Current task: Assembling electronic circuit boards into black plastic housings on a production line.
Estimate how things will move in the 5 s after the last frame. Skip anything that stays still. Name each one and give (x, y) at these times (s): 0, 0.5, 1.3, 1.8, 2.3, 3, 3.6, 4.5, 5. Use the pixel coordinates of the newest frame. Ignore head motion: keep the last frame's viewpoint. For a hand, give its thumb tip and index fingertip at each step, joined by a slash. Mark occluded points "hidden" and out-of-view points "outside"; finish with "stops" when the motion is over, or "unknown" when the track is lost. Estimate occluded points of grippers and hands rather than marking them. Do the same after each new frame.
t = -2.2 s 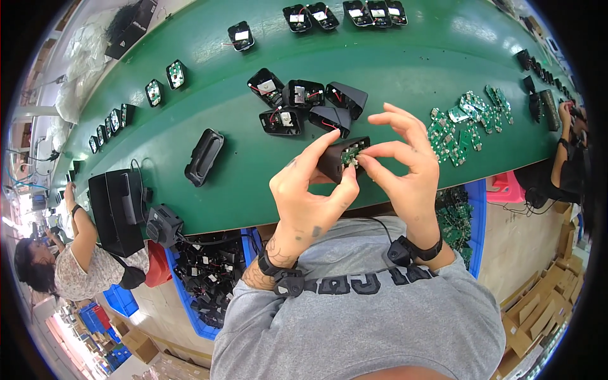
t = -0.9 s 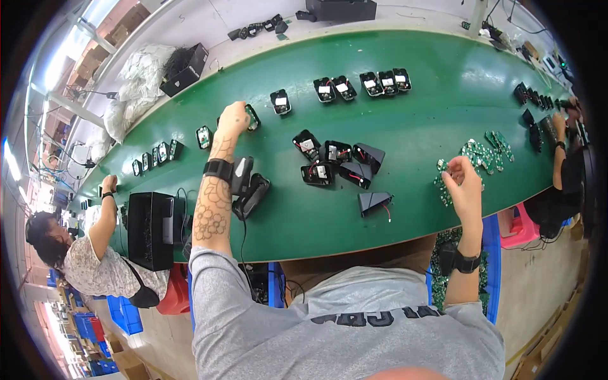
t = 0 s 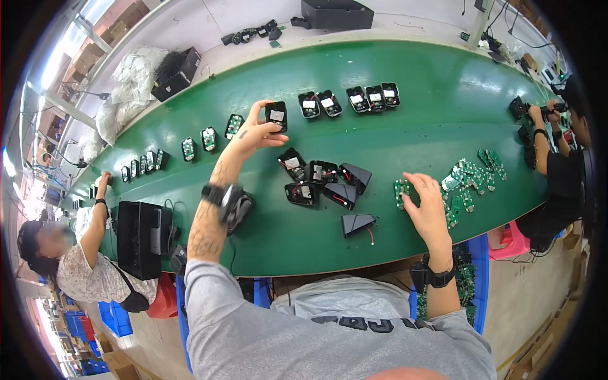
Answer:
black plastic housing: (275, 117) (346, 196) (351, 211) (361, 218) (367, 220) (368, 244) (368, 298) (347, 202) (350, 202)
green circuit board: (401, 194) (397, 175) (410, 231) (378, 231) (369, 220) (371, 243) (370, 296) (347, 210) (351, 203)
left hand: (276, 126)/(274, 106) (341, 202)/(332, 177) (347, 220)/(341, 189) (360, 228)/(354, 196) (370, 240)/(362, 196) (374, 267)/(365, 209) (368, 308)/(362, 260) (344, 222)/(324, 181) (352, 221)/(337, 182)
right hand: (406, 198)/(406, 175) (366, 218)/(365, 206) (412, 215)/(412, 209) (386, 216)/(388, 209) (372, 212)/(377, 197) (379, 229)/(377, 222) (370, 298)/(372, 266) (348, 220)/(345, 184) (352, 211)/(350, 203)

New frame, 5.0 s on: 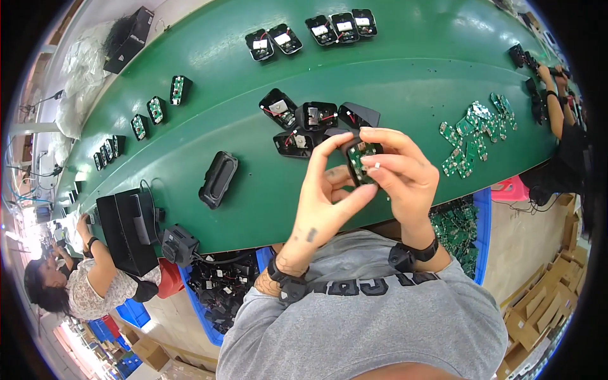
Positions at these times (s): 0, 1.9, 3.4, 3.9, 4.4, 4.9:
black plastic housing: (362, 161) (351, 183) (326, 158) (216, 80) (205, 98) (205, 98)
black plastic housing: (259, 45) (259, 45) (259, 45) (259, 45) (229, 63) (237, 52)
green circuit board: (364, 161) (358, 181) (327, 158) (216, 80) (203, 97) (203, 97)
green circuit board: (448, 132) (448, 132) (448, 132) (448, 132) (419, 129) (416, 126)
left hand: (365, 183)/(341, 132) (348, 189)/(347, 151) (320, 163)/(319, 136) (192, 85)/(196, 69) (216, 60)/(209, 61) (223, 61)/(223, 47)
right hand: (366, 173)/(363, 163) (367, 190)/(371, 180) (351, 193)/(332, 173) (448, 144)/(454, 129) (420, 139)/(423, 131) (402, 136)/(425, 121)

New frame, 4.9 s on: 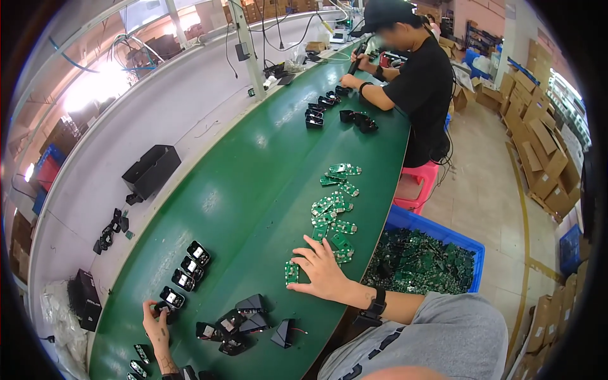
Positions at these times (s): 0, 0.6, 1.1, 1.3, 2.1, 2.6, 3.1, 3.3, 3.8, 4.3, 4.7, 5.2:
black plastic housing: (162, 311) (222, 336) (284, 352) (285, 350) (298, 341) (307, 341) (306, 330) (308, 328) (289, 335) (276, 335) (286, 341) (279, 339)
green circuit board: (292, 273) (291, 302) (290, 332) (286, 340) (278, 351) (286, 352) (288, 340) (289, 339) (277, 344) (275, 341) (277, 346) (274, 341)
left hand: (162, 313)/(155, 304) (254, 358)/(237, 343) (278, 353)/(259, 334) (278, 350)/(256, 332) (300, 353)/(257, 328) (306, 351)/(256, 331) (309, 351)/(274, 326) (310, 350)/(275, 325) (301, 346)/(265, 335) (295, 339)/(260, 330) (291, 346)/(270, 329) (284, 345)/(266, 331)
right hand: (291, 287)/(295, 262) (311, 284)/(305, 271) (294, 321)/(285, 308) (290, 327)/(279, 318) (296, 336)/(278, 334) (299, 342)/(278, 332) (296, 330)/(280, 323) (295, 333)/(278, 323) (286, 337)/(268, 319) (287, 337)/(285, 334) (288, 335)/(285, 335) (294, 337)/(295, 333)

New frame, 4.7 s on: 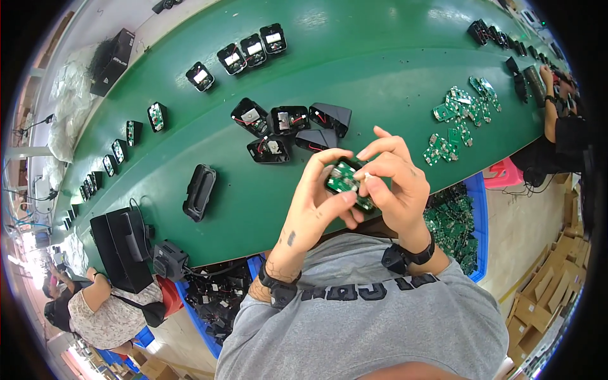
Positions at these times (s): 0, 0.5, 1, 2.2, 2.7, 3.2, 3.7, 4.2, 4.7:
black plastic housing: (350, 184) (340, 175) (345, 180) (338, 174) (325, 173) (153, 107) (156, 110) (161, 114) (168, 121)
black plastic housing: (199, 76) (199, 76) (199, 76) (199, 76) (199, 76) (199, 76) (199, 76) (178, 91) (275, 178)
green circuit board: (350, 184) (347, 175) (352, 183) (346, 174) (331, 173) (153, 105) (155, 108) (158, 113) (163, 120)
green circuit board: hidden hidden hidden hidden hidden hidden (431, 151) (424, 156) (389, 159)
left hand: (355, 195)/(343, 157) (344, 188)/(339, 156) (348, 188)/(341, 157) (344, 182)/(331, 149) (336, 174)/(318, 142) (154, 110)/(145, 92) (172, 87)/(169, 89) (183, 91)/(182, 74) (277, 178)/(276, 140)
right hand: (365, 180)/(364, 177) (363, 186)/(369, 183) (361, 189)/(365, 184) (364, 177)/(367, 173) (352, 171)/(347, 165) (420, 164)/(418, 152) (428, 154)/(439, 140) (421, 152)/(425, 141) (400, 158)/(399, 127)

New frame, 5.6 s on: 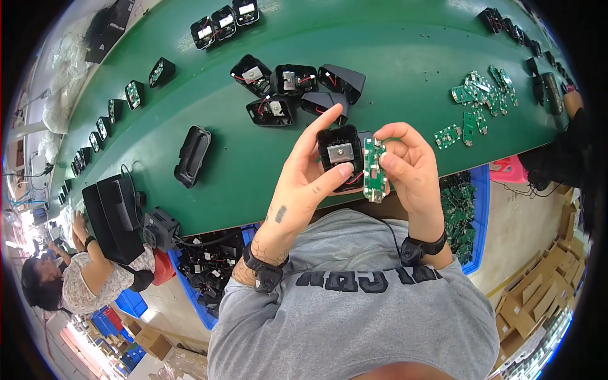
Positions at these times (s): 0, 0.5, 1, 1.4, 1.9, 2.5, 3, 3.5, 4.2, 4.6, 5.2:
black plastic housing: (340, 158) (344, 157) (355, 163) (357, 164) (360, 165) (363, 164) (365, 166) (362, 163) (376, 168) (380, 168) (357, 150)
green circuit board: (374, 170) (373, 166) (365, 165) (368, 170) (370, 173) (366, 170) (367, 171) (362, 165) (376, 170) (379, 168) (357, 151)
left hand: (352, 169)/(331, 111) (357, 168)/(336, 109) (351, 197)/(347, 111) (352, 196)/(346, 110) (359, 189)/(349, 109) (364, 187)/(355, 111) (373, 186)/(358, 113) (367, 188)/(353, 118) (376, 195)/(363, 122) (373, 191)/(358, 122) (367, 177)/(336, 125)
right hand: (381, 156)/(377, 133) (382, 153)/(379, 132) (371, 160)/(373, 134) (375, 163)/(376, 140) (380, 167)/(381, 144) (379, 161)/(377, 147) (373, 188)/(373, 175) (367, 191)/(371, 163) (385, 161)/(376, 129) (380, 164)/(372, 130) (396, 161)/(394, 126)

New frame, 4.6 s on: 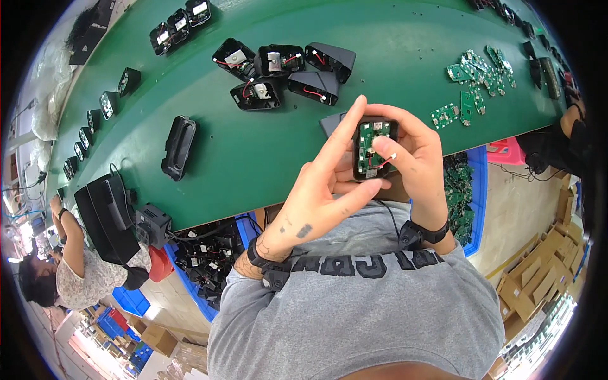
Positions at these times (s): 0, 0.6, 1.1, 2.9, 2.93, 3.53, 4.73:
black plastic housing: (375, 148) (349, 130) (345, 133) (341, 144) (341, 144) (345, 141) (343, 131)
green circuit board: (374, 148) (349, 131) (345, 133) (357, 144) (355, 144) (344, 141) (349, 131)
left hand: (368, 173)/(349, 100) (362, 158)/(326, 104) (364, 156)/(323, 105) (351, 160)/(336, 124) (352, 160)/(335, 125) (335, 140)/(334, 114) (348, 147)/(319, 106)
right hand: (375, 144)/(365, 108) (392, 140)/(388, 104) (371, 139)/(372, 137) (370, 154)/(372, 144) (368, 155)/(371, 145) (368, 157)/(369, 148) (366, 142)/(373, 130)

